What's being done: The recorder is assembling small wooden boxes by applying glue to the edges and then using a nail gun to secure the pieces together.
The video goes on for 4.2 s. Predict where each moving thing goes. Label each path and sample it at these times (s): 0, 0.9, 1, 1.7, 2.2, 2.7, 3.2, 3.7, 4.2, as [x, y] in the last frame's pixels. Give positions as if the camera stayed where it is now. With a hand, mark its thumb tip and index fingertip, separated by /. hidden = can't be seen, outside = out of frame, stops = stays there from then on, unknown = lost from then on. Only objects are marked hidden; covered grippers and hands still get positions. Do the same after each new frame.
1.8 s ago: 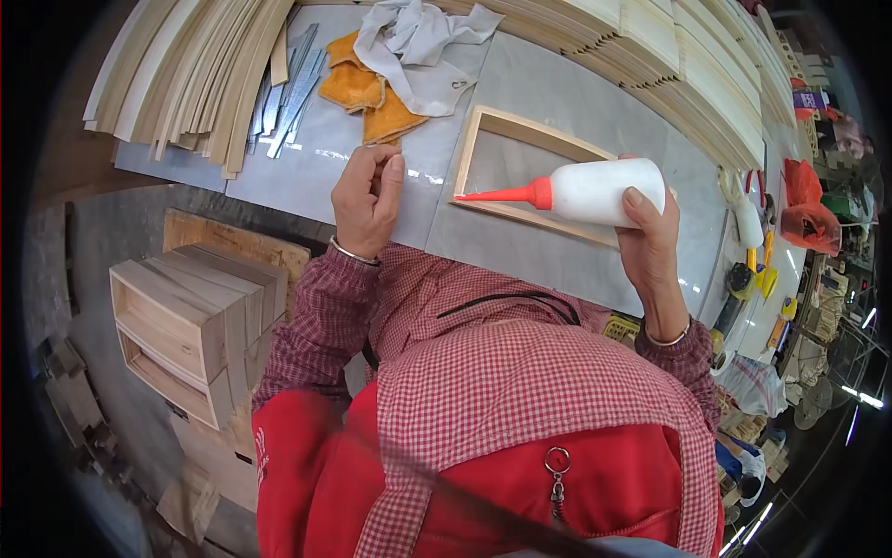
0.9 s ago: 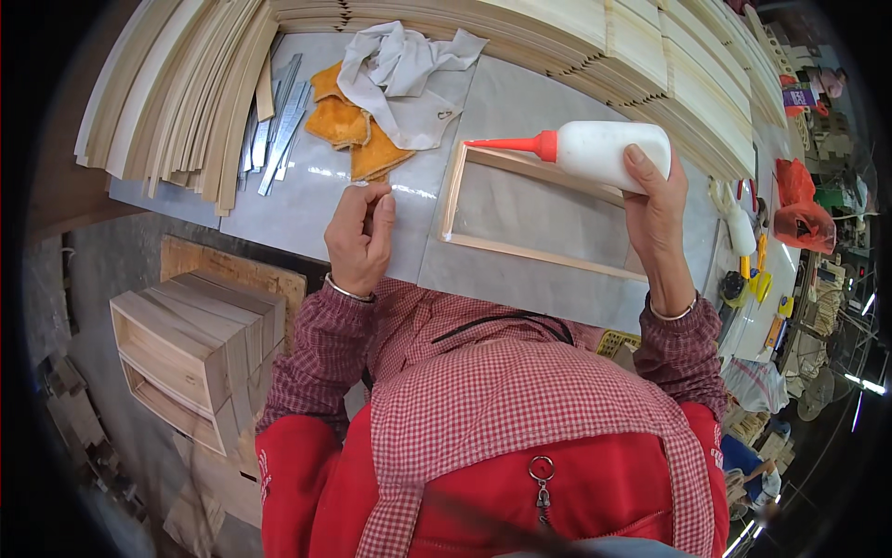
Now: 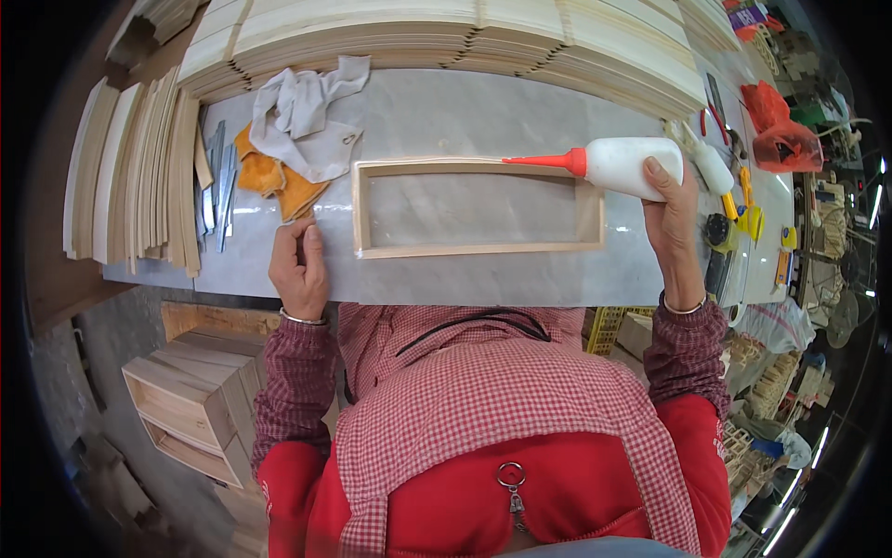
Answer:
white glue bottle with red nozzle: [620, 165] [679, 209] [680, 216] [664, 252] [498, 156] [487, 180] [499, 222] [606, 247] [672, 278]
right hand: [647, 163]/[649, 144] [700, 214]/[700, 197] [699, 221]/[701, 203] [686, 255]/[685, 224] [533, 150]/[543, 117] [520, 171]/[535, 132] [530, 218]/[547, 166] [632, 248]/[645, 210] [691, 281]/[697, 258]

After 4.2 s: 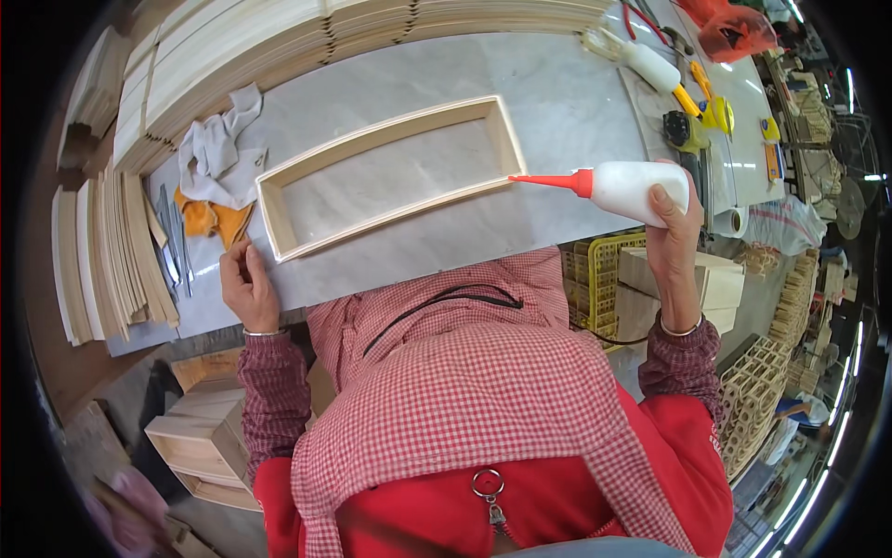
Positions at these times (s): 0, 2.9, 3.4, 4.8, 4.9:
white glue bottle with red nozzle: [627, 188] [627, 90] stops
right hand: [654, 187]/[657, 161] [617, 155]/[621, 145] [558, 58]/[527, 73] [542, 160]/[536, 146] [537, 168]/[532, 157]

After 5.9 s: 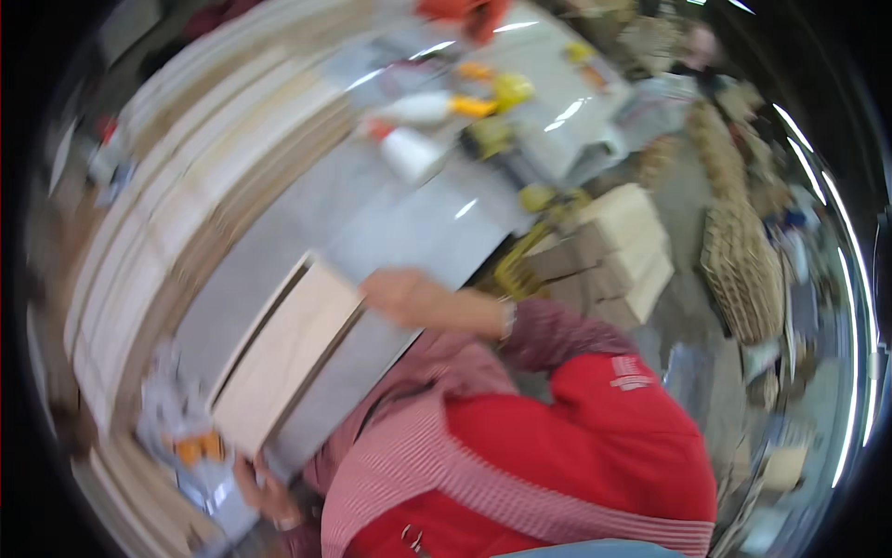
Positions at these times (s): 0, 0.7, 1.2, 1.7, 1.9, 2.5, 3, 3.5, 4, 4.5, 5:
narrow wooden strip: hidden hidden hidden hidden hidden hidden hidden [249, 383] [232, 315] [247, 324] [249, 328]
left hand: [257, 459]/[243, 449] [235, 431]/[224, 423] [245, 444]/[236, 438] [250, 449]/[247, 445] [249, 445]/[244, 443] [231, 460]/[216, 456] [205, 514]/[201, 518] [230, 467]/[222, 466] [195, 399]/[187, 390] [199, 398]/[196, 392] [202, 403]/[199, 395]
right hand: [374, 300]/[370, 295] [368, 300]/[372, 297] [371, 303]/[375, 302] [384, 297]/[380, 295] [383, 293]/[375, 292] [403, 278]/[389, 274] [409, 256]/[397, 252] [289, 281]/[279, 283] [306, 234]/[293, 227] [317, 245]/[310, 242] [320, 248]/[309, 245]

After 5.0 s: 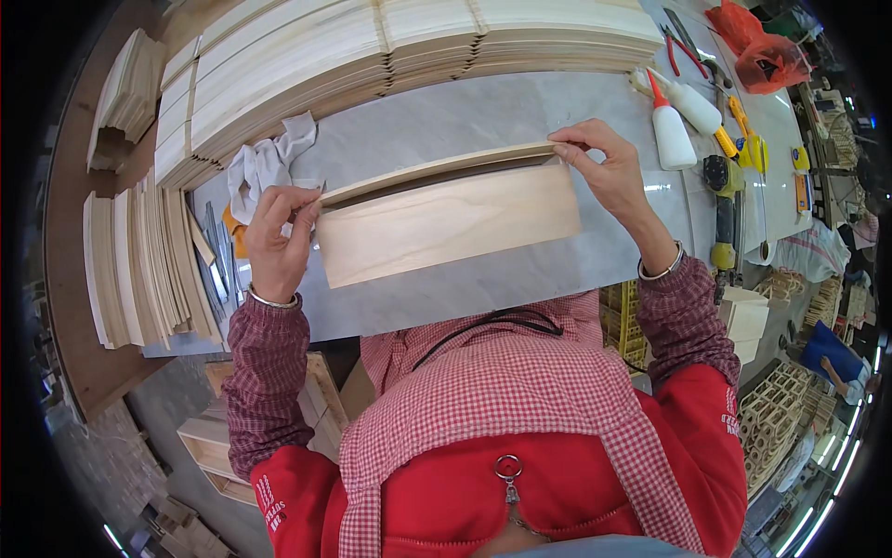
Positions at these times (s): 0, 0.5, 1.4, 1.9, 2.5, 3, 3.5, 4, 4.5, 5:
left hand: [312, 206]/[314, 195] [315, 206]/[316, 196] [316, 194]/[314, 187] [311, 216]/[303, 197] [337, 239]/[322, 216] [329, 237]/[315, 216] [326, 238]/[313, 216] [463, 249]/[437, 164] [511, 240]/[492, 162] [529, 229]/[497, 159]
right hand: [564, 147]/[556, 137] [563, 148]/[555, 138] [563, 143]/[562, 145] [575, 154]/[566, 146] [585, 178]/[579, 162] [577, 179]/[570, 162] [575, 181]/[568, 163] [548, 224]/[539, 145] [558, 234]/[528, 161] [573, 237]/[541, 155]

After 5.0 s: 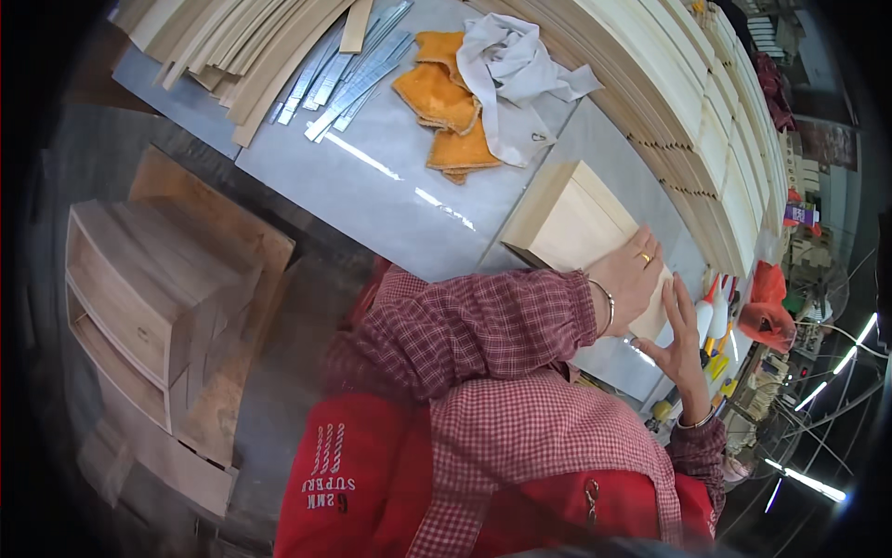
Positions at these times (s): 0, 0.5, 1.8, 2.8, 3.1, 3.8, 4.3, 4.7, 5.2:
yellow-green pneumatic nail gun: [692, 378] [692, 378] [687, 373] [707, 357] [703, 350] [702, 354] [695, 364] [689, 369] [677, 400]
left hand: [626, 319]/[650, 262] [619, 316]/[644, 261] [586, 312]/[645, 251] [601, 320]/[651, 260] stops
right hand: [633, 342]/[663, 282] [629, 336]/[659, 281] [671, 379]/[690, 380] [682, 385]/[696, 367] [684, 385]/[695, 363] [690, 386]/[702, 370] [685, 392]/[699, 382] [673, 403]/[688, 383] [642, 431]/[657, 406]

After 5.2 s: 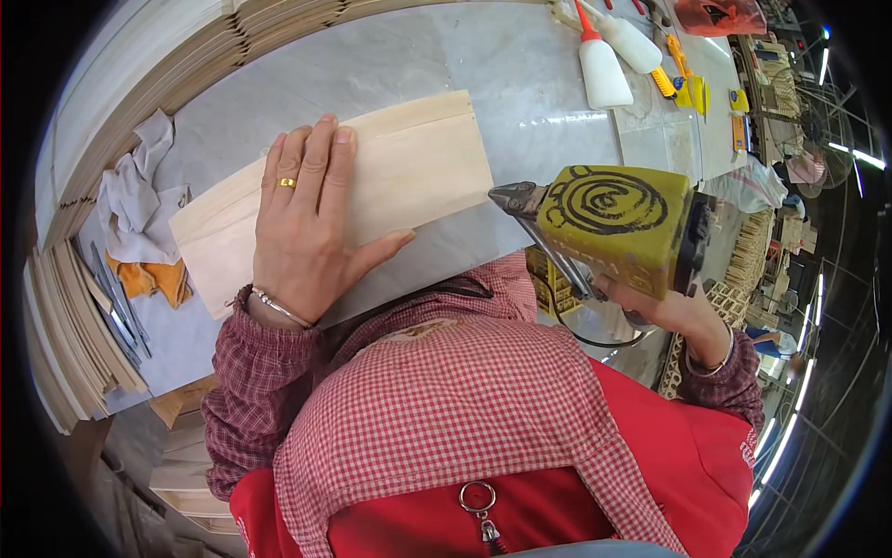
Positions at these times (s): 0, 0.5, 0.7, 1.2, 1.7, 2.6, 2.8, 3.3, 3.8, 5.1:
yellow-green pneumatic nail gun: [620, 223] [551, 216] [551, 205] [551, 195] [577, 232] [511, 255] [513, 256] [453, 119] [390, 86] [226, 138]
left hand: [395, 226]/[355, 128] [373, 220]/[332, 135] [368, 220]/[334, 131] [271, 210]/[261, 158] [319, 250]/[280, 160] [318, 253]/[272, 167] [318, 256]/[277, 164] [326, 261]/[276, 173] [333, 262]/[280, 168] [337, 251]/[299, 212]
right hand: [602, 294]/[606, 242] [571, 288]/[578, 265] [570, 275]/[577, 266] [565, 267]/[571, 263] [571, 302]/[579, 270] [495, 349]/[505, 275] [495, 346]/[502, 277] [461, 260]/[463, 199] [407, 216]/[414, 157] [279, 201]/[238, 158]

